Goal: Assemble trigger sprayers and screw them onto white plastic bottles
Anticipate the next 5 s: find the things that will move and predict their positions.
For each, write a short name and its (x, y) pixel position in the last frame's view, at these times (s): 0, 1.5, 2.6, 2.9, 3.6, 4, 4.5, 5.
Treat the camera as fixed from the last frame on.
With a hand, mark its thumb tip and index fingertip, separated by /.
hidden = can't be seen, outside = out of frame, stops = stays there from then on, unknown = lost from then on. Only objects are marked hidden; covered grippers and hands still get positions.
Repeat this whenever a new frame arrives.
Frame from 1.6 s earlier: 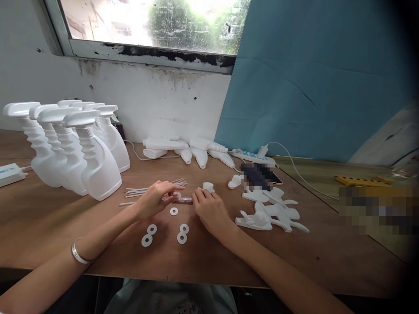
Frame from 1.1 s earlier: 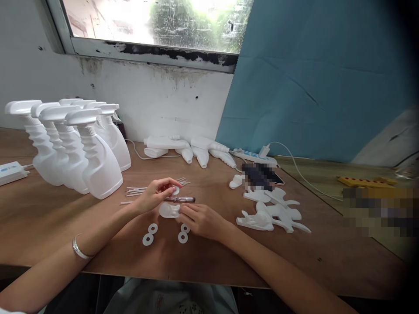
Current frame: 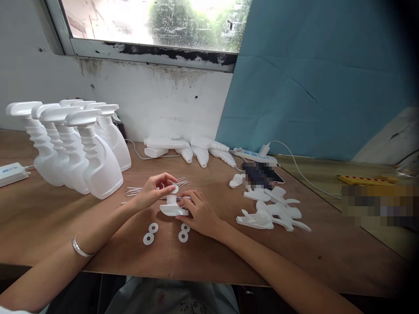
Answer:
left hand: (177, 186)/(177, 183) (180, 213)/(176, 202) (180, 213)/(173, 208) (180, 210)/(172, 206) (179, 208)/(171, 205) (178, 207)/(175, 201) (180, 203)/(177, 200) (166, 198)/(160, 194)
right hand: (177, 218)/(180, 207) (185, 208)/(181, 202) (178, 211)/(177, 206) stops

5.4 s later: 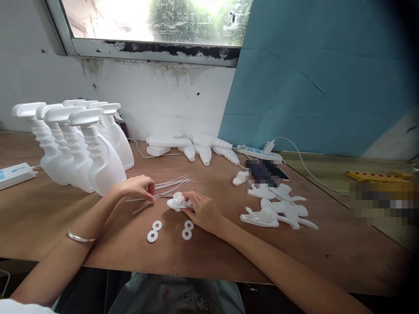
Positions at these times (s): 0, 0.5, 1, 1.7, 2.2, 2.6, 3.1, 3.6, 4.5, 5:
thin white dip tube: hidden hidden (157, 197) (162, 183) (161, 158) (161, 156) (160, 155) (164, 154) (176, 150) (172, 152)
left hand: (157, 201)/(151, 196) (153, 201)/(153, 197) (153, 200)/(152, 200) (151, 194)/(146, 196) (170, 171)/(168, 171) (173, 176)/(170, 174) (173, 176)/(169, 175) (178, 187)/(173, 181) (181, 193)/(177, 190) (179, 193)/(173, 190)

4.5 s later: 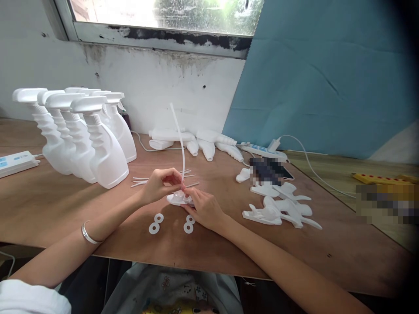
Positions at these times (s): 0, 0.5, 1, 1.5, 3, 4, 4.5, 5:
white trigger sprayer head: (178, 198) (178, 199) (180, 199) (180, 200) (183, 190) (191, 197) (193, 203) (190, 198)
thin white dip tube: (181, 143) (177, 144) (173, 145) (172, 149) (208, 149) (228, 153) (233, 161) (226, 159)
left hand: (185, 187)/(181, 184) (184, 187)/(177, 184) (184, 189)/(176, 187) (184, 191)/(175, 187) (189, 195)/(188, 188) (198, 205)/(186, 202) (199, 211)/(191, 204) (196, 206)/(191, 200)
right hand: (183, 203)/(182, 193) (183, 204)/(182, 196) (183, 203)/(182, 197) (183, 203)/(183, 197) (190, 194)/(189, 184) (201, 184)/(197, 190) (210, 178)/(206, 185) (204, 181)/(200, 188)

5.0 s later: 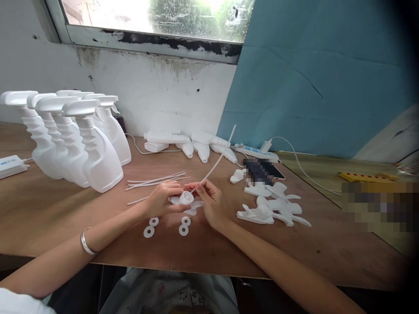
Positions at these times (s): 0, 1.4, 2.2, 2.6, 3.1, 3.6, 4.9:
white trigger sprayer head: (185, 200) (184, 200) (161, 171) (153, 170) (152, 170) (144, 169) (147, 170)
thin white dip tube: (219, 160) (218, 154) (178, 132) (179, 139) (181, 142) (167, 143) (173, 148)
white plastic bottle: (163, 138) (163, 138) (163, 138) (163, 138) (158, 136) (217, 113) (226, 112)
left hand: (190, 208)/(185, 202) (192, 206)/(189, 200) (163, 161)/(165, 164) (156, 158)/(158, 161) (151, 158)/(154, 164) (142, 157)/(146, 162) (148, 159)/(149, 164)
right hand: (197, 183)/(194, 190) (192, 189)/(187, 192) (223, 166)/(224, 160) (194, 148)/(196, 143) (176, 142)/(176, 137) (205, 128)/(211, 131) (209, 118)/(208, 122)

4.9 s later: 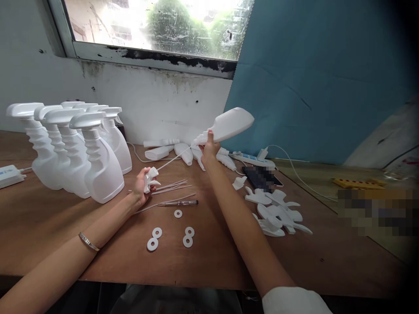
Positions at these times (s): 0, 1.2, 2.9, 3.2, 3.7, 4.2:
white trigger sprayer head: (151, 180) (163, 188) (162, 181) stops
white plastic bottle: (228, 126) (215, 166) (212, 165) (213, 163) (213, 165) (214, 167)
left hand: (152, 169)/(152, 174) (173, 181)/(171, 185) (175, 184)/(172, 182) (173, 178)/(171, 183) stops
right hand: (210, 129)/(209, 132) (190, 186)/(188, 179) unknown

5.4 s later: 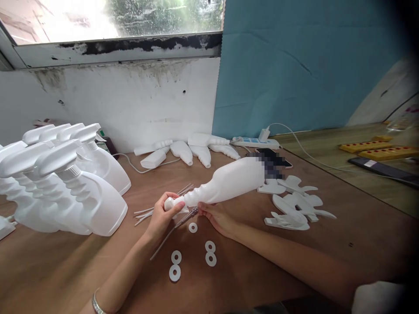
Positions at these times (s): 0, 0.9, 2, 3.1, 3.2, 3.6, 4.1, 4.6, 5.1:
white trigger sprayer head: (172, 205) (173, 211) (177, 218) (176, 217) (176, 218) (176, 230) (175, 225) (209, 182) (199, 143)
white plastic bottle: (228, 182) (221, 179) (215, 177) (217, 180) (219, 179) (195, 167) (191, 169) (198, 167) (202, 178)
left hand: (185, 201)/(180, 201) (188, 208)/(186, 209) (182, 212)/(185, 205) (177, 196)/(191, 201) (182, 199)/(187, 199) (181, 200)/(189, 207) (185, 208)/(189, 212) (185, 205)/(190, 214) (192, 216)/(194, 218)
right hand: (198, 204)/(201, 205) (200, 202)/(201, 200) (197, 198)/(195, 199) (199, 198)/(196, 200) (197, 199)/(196, 200) (205, 198)/(201, 186) (186, 215)/(173, 215) (197, 174)/(194, 162) (185, 149)/(189, 149)

